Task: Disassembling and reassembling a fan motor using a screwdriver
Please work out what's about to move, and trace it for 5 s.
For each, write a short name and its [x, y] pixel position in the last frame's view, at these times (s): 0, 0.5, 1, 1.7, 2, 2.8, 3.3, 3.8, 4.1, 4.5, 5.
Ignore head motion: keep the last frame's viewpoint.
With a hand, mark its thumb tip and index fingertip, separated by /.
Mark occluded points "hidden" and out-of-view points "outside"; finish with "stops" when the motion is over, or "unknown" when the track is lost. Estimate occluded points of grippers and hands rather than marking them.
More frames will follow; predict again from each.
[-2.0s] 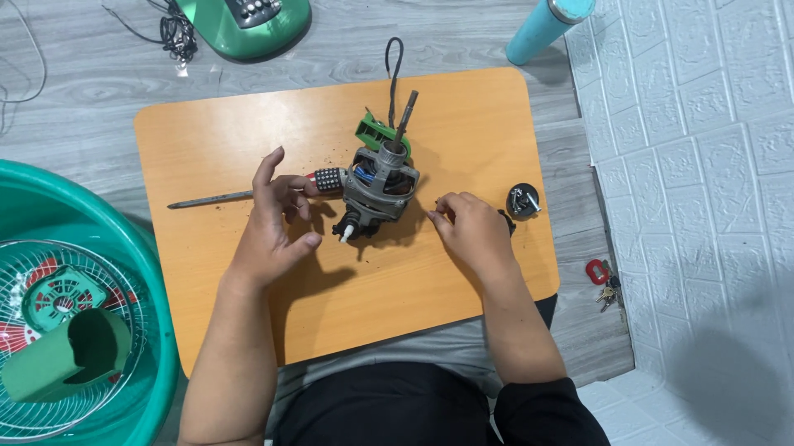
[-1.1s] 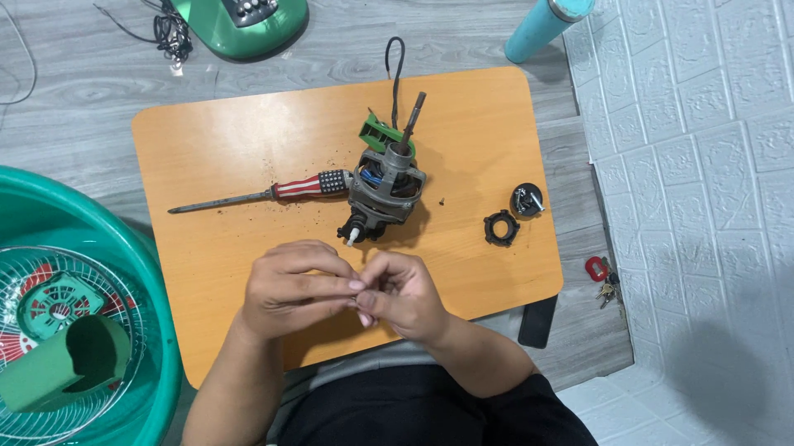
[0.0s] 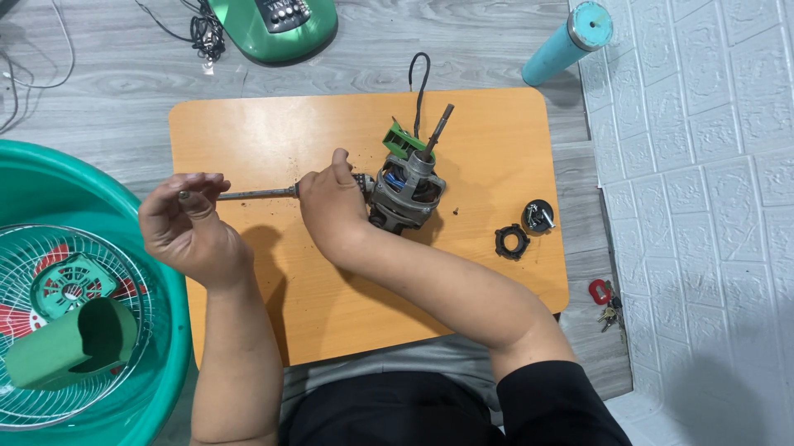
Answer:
screwdriver with stars-and-stripes handle: [295, 191] [266, 203] [353, 214] [450, 203] [448, 201] [447, 199] [449, 196] [447, 197] [441, 184] [447, 183] [443, 176]
small metal screw: [184, 196] [165, 214] [177, 220] [316, 208] [320, 208] [324, 205] [321, 203] [323, 204] [314, 201] [315, 206] [309, 202]
left hand: [191, 188]/[183, 187] [173, 209]/[167, 202] [189, 208]/[181, 212] [325, 206]/[322, 204] [323, 205]/[321, 203] [326, 205]/[323, 199] [323, 203]/[320, 197] [324, 203]/[323, 199] [318, 200]/[313, 194] [318, 207]/[314, 203] [311, 203]/[306, 197]
right hand: [334, 201]/[333, 176] [286, 214]/[282, 183] [348, 238]/[379, 191] [547, 184]/[597, 188] [552, 177]/[600, 185] [551, 176]/[600, 183] [549, 172]/[599, 180] [543, 175]/[596, 182] [515, 170]/[577, 143] [518, 163]/[601, 115] [492, 174]/[586, 98]

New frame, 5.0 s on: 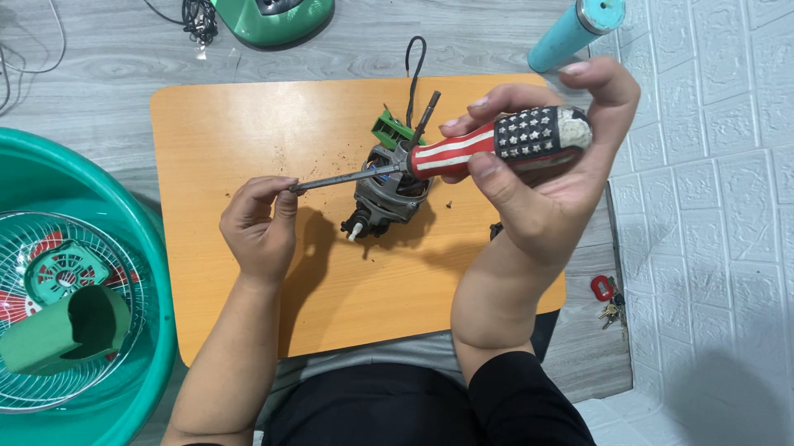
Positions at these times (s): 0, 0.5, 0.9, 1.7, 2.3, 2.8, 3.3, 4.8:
screwdriver with stars-and-stripes handle: [423, 162] [429, 160] [436, 159] [532, 165] [527, 165] [531, 167] [527, 166] [484, 244]
small metal screw: [294, 190] [290, 192] [284, 196] [328, 185] [325, 192] [327, 192] [329, 191] hidden
left hand: [296, 190]/[291, 184] [293, 197]/[288, 184] [306, 207]/[285, 182] [360, 254]/[351, 190] [378, 248]/[339, 241] [360, 239]/[361, 212] [384, 251]/[344, 230] [386, 231]/[349, 232]
right hand: [478, 161]/[578, 77] [502, 136]/[582, 93] [514, 133]/[592, 91] [663, 145]/[744, 115] [651, 144]/[729, 115] [660, 146]/[735, 119] [652, 144]/[726, 118] [562, 256]/[661, 242]

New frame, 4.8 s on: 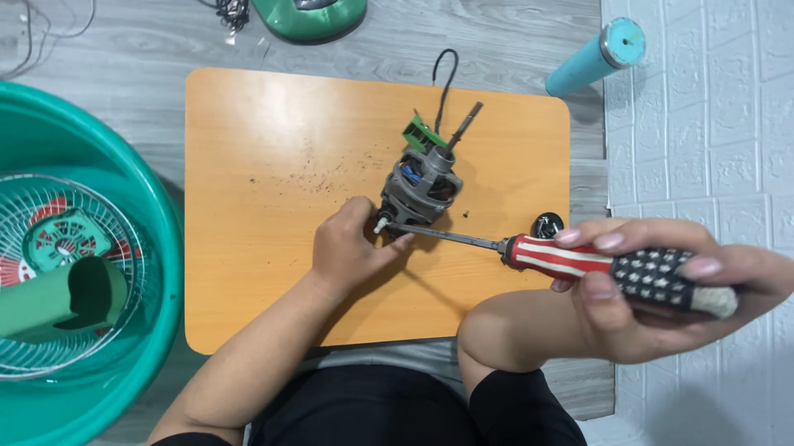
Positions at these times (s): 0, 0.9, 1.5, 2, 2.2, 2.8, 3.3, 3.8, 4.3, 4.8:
screwdriver with stars-and-stripes handle: [521, 253] [447, 251] [553, 251] [617, 271] [629, 274] [646, 286] [639, 287] [629, 287] [624, 286] [604, 293]
grey fan motor with green bracket and cord: [422, 186] [438, 191] [476, 219] [483, 220] [480, 218] [478, 219] [476, 219] [472, 223] [441, 229] [364, 211]
small metal screw: hidden hidden [419, 204] [440, 211] [440, 213] [447, 221] [440, 223] [431, 224] [424, 225] [397, 261]
left hand: [407, 232]/[372, 228] [404, 229]/[386, 224] [422, 253]/[420, 207] [449, 266]/[465, 220] [445, 261]/[471, 227] [450, 257]/[493, 226] [439, 263]/[487, 224] [435, 262]/[482, 227] [405, 262]/[433, 232] [351, 261]/[358, 211]
right hand: [597, 272]/[706, 268] [455, 281]/[517, 273] [629, 283]/[743, 294] [739, 311]/outside [743, 310]/outside [759, 317]/outside [760, 322]/outside [755, 322]/outside [747, 320]/outside [693, 303]/[755, 292]

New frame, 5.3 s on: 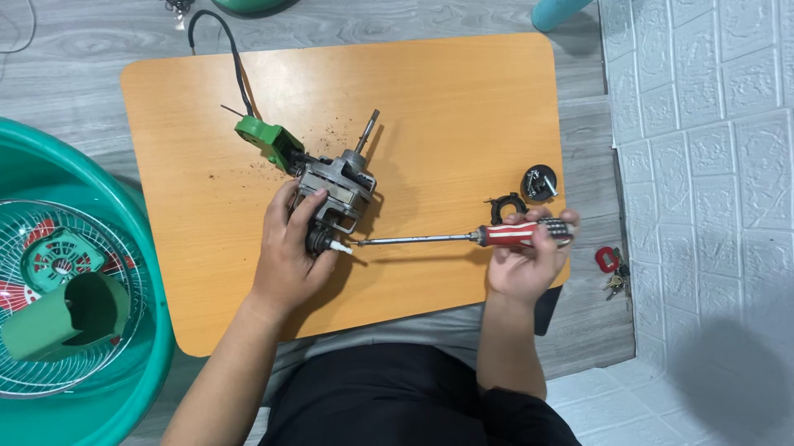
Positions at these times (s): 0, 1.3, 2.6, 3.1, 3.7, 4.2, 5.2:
screwdriver with stars-and-stripes handle: [479, 235] [459, 239] stops
small metal screw: [355, 243] [342, 257] [346, 237] stops
left hand: [336, 239]/[325, 189] [331, 245]/[339, 239] [336, 245]/[342, 237] [335, 248]/[348, 237] [338, 241]/[344, 236] [341, 243]/[342, 233] [342, 247]/[338, 234]
right hand: [542, 227]/[570, 217] [518, 223]/[535, 208] [521, 229]/[543, 221] stops

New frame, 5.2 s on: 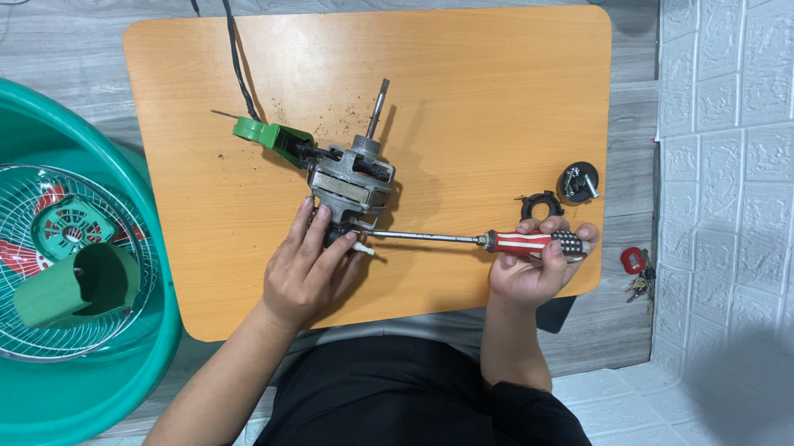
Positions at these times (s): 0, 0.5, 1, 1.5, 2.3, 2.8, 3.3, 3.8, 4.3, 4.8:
screwdriver with stars-and-stripes handle: [486, 240] [493, 239] [491, 240] [485, 242] [481, 258] [479, 260] [467, 291] [457, 308] [442, 321] [427, 332]
small metal screw: [362, 232] [365, 236] [363, 237] [354, 241] [353, 239] [354, 235] [345, 233] hidden hidden hidden
left hand: [358, 243]/[354, 232] [360, 243]/[355, 235] [348, 235]/[353, 234] [334, 236]/[317, 229] [340, 241]/[328, 229] [341, 240]/[329, 228] [342, 246]/[327, 233] stops
right hand: [558, 240]/[585, 231] [564, 237]/[587, 228] [564, 238]/[587, 224] [556, 238]/[581, 225] [556, 266]/[584, 257] [554, 271]/[587, 263] [526, 338]/[587, 339] [507, 367]/[538, 368] [473, 382]/[507, 396] [442, 394]/[467, 407]

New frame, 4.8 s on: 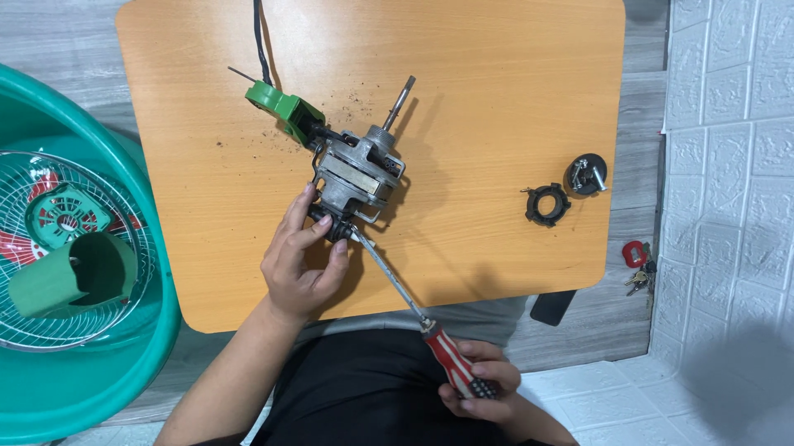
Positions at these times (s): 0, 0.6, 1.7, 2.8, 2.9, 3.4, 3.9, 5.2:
screwdriver with stars-and-stripes handle: [429, 327] [451, 294] [483, 283] [469, 231] stops
right hand: [442, 389]/[467, 402] [486, 340]/[507, 338] [532, 321]/[546, 315] [361, 237]/[355, 214] [359, 235]/[356, 216] [354, 227]/[352, 219] [352, 233]/[352, 225] [349, 227]/[350, 222]

